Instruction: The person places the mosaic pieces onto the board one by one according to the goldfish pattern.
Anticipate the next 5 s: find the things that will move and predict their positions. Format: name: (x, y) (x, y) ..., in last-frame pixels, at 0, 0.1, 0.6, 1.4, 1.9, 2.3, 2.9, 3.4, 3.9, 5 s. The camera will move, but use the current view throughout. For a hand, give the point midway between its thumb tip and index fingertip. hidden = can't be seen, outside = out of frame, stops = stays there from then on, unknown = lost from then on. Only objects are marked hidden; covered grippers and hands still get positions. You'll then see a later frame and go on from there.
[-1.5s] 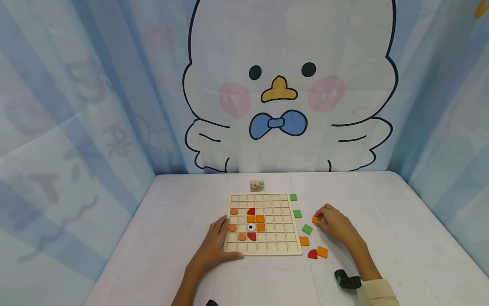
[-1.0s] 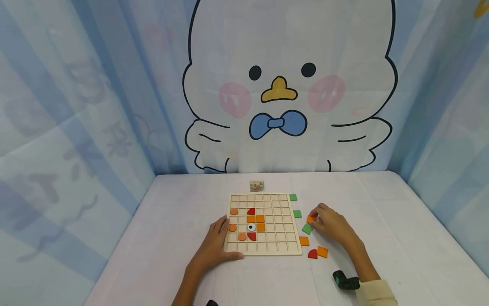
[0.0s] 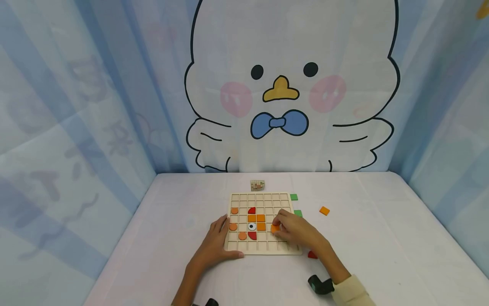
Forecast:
orange square tile: (275, 229) (272, 230) (261, 234) stops
orange square tile: (305, 241) (305, 241) (305, 241) (305, 241) (305, 241) (305, 241) (305, 241) (305, 241) (303, 239) (299, 224)
right hand: (275, 229) (271, 230) (262, 233) (261, 235) (261, 235) (261, 235) (273, 228) (293, 226) (303, 238) (297, 225)

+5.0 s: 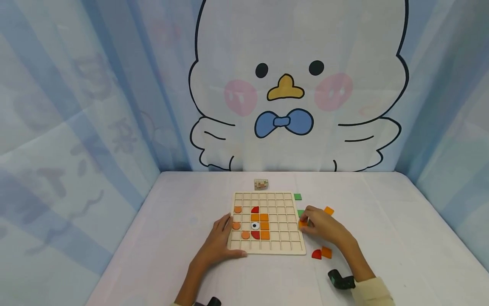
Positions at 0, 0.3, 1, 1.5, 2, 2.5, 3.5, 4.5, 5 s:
orange square tile: (303, 224) (290, 221) (274, 217) stops
right hand: (301, 226) (289, 222) (273, 217) (272, 217) (272, 217) (274, 215) (318, 206) (327, 212) (325, 215)

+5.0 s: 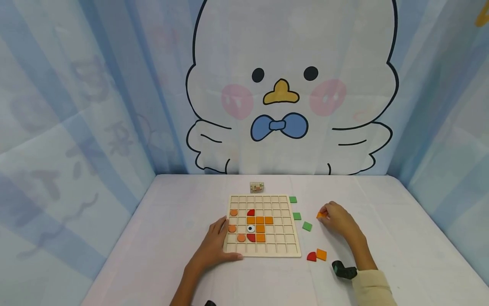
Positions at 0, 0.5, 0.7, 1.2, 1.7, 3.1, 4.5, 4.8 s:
orange square tile: (321, 215) (312, 215) (306, 214) (288, 216) (273, 223) (269, 228) stops
right hand: (320, 217) (312, 216) (306, 215) (287, 217) (273, 224) (268, 228) (297, 228) (307, 233)

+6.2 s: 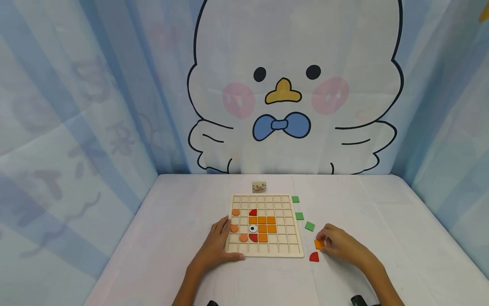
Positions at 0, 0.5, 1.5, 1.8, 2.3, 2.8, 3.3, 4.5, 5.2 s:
orange square tile: (319, 244) (318, 241) (283, 238) (277, 238) (273, 237) stops
right hand: (319, 246) (317, 242) (283, 238) (276, 238) (272, 238) (271, 238) (271, 237) (293, 219) (297, 216)

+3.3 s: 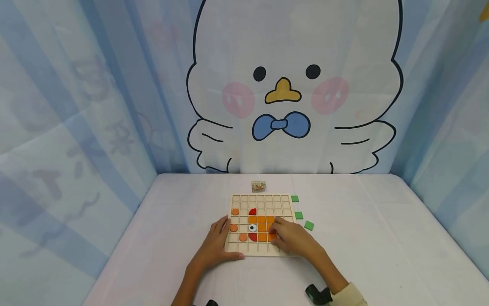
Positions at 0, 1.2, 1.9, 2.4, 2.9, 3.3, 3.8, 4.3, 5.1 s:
green square tile: (299, 215) (299, 215) (299, 215) (299, 212) (286, 205) (277, 205) stops
right hand: (271, 237) (292, 219) (296, 216) (297, 213) (285, 206) (277, 205) (276, 204) (277, 204) (290, 194)

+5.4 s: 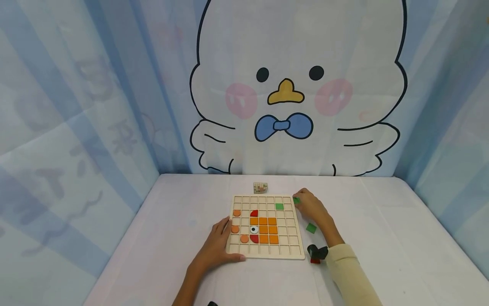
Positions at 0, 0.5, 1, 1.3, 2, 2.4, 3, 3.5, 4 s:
green square tile: (296, 201) (298, 202) (299, 202) (297, 204) (286, 210) (280, 213) stops
right hand: (295, 199) (297, 202) (299, 202) (297, 203) (286, 211) (281, 213) (280, 213) (280, 213) (286, 214)

